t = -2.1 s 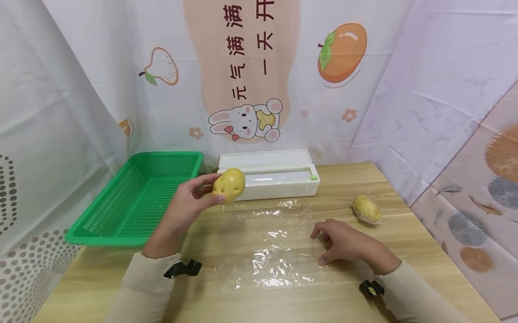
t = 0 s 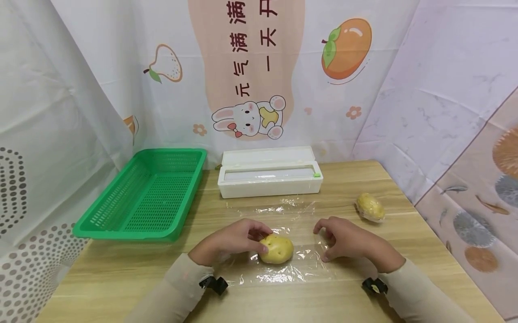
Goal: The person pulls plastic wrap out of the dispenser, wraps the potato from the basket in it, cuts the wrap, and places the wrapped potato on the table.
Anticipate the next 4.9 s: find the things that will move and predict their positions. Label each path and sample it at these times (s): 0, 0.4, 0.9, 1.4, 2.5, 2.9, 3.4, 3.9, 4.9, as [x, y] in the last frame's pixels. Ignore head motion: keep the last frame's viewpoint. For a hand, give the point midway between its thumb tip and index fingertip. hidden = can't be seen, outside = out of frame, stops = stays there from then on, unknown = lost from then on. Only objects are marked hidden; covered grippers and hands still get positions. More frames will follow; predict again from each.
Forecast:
clear plastic wrap sheet: [274, 242] [274, 242] [274, 237] [272, 234] [272, 226] [272, 224] [272, 221] stops
left hand: [268, 246] [245, 263] [229, 293] [227, 290] [226, 255] [229, 246] [234, 245] [240, 246] [233, 254]
right hand: [318, 249] [322, 247] [323, 285] [324, 282] [321, 250] [316, 244] [311, 242] [313, 242] [317, 245]

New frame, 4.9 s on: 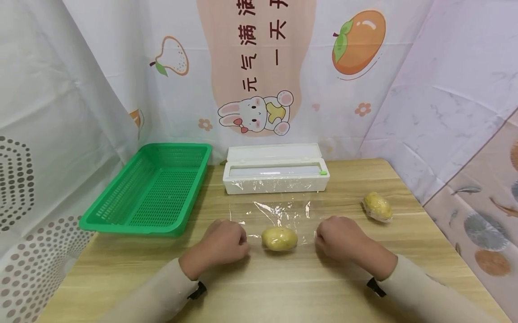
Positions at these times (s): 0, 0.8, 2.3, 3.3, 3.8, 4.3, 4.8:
yellow potato: [279, 239] [279, 238] [280, 234] [278, 229] [278, 225] [277, 222] [277, 218]
left hand: [238, 251] [251, 248] [269, 234] [268, 231] [268, 223] [264, 217] [263, 213]
right hand: [323, 244] [309, 247] [289, 236] [286, 232] [286, 225] [286, 221] [286, 211]

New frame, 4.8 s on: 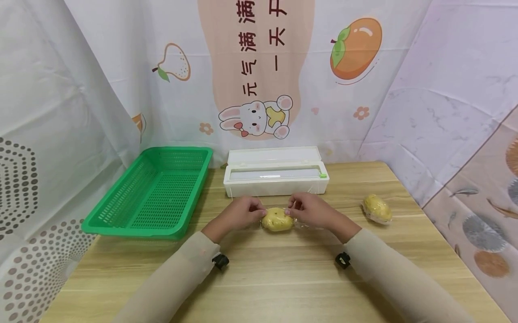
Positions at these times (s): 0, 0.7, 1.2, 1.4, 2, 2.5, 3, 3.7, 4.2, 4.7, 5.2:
yellow potato: [277, 220] [277, 217] [279, 219] [281, 220] [291, 221] stops
clear plastic wrap sheet: [277, 211] [278, 207] [281, 209] [284, 209] [314, 211] stops
left hand: [264, 216] [267, 221] [268, 224] [268, 224] [279, 205] [294, 185] [303, 179] [312, 182] [324, 176] [320, 178] [320, 178]
right hand: [286, 213] [286, 214] [287, 220] [288, 220] [316, 179] [320, 175] [318, 175] [318, 176] [321, 175] stops

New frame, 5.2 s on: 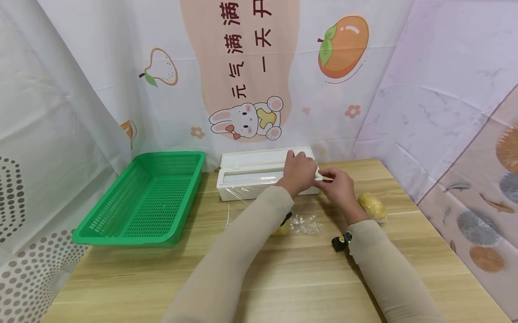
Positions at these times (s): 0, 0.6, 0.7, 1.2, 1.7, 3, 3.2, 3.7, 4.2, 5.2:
left hand: [313, 179] [302, 177] [300, 177] [292, 178] [279, 180] [260, 182] [250, 182] [238, 183] [228, 184] [216, 184]

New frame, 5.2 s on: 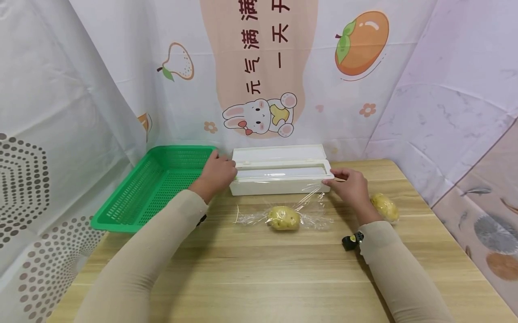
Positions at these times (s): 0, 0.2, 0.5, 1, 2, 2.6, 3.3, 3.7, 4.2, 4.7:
clear plastic wrap sheet: [283, 209] [283, 209] [283, 209] [283, 208] [280, 210] [280, 216] stops
left hand: [228, 179] [226, 179] [231, 179] [238, 182] [231, 192] [229, 215] [231, 228] [233, 229] [258, 218] [263, 230]
right hand: [327, 176] [327, 177] [327, 177] [326, 176] [328, 193] [334, 212] [332, 225] [329, 226] [309, 208] [295, 227]

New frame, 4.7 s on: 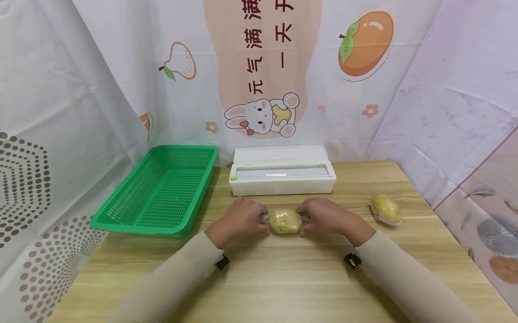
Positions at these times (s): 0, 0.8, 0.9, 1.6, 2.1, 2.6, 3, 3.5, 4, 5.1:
yellow potato: [285, 222] [282, 218] [283, 218] [284, 221] [283, 221] [285, 220] [286, 218] [289, 223] [289, 233] [287, 231]
clear plastic wrap sheet: [285, 221] [282, 218] [283, 218] [284, 221] [283, 221] [283, 220] [285, 218] [289, 223] [289, 234] [288, 234]
left hand: [265, 231] [262, 227] [262, 227] [259, 226] [263, 225] [276, 239] [273, 229] [275, 228] [278, 231] [279, 237]
right hand: [297, 227] [304, 223] [305, 222] [303, 229] [303, 225] [292, 210] [293, 215] [298, 224] [298, 241] [295, 252]

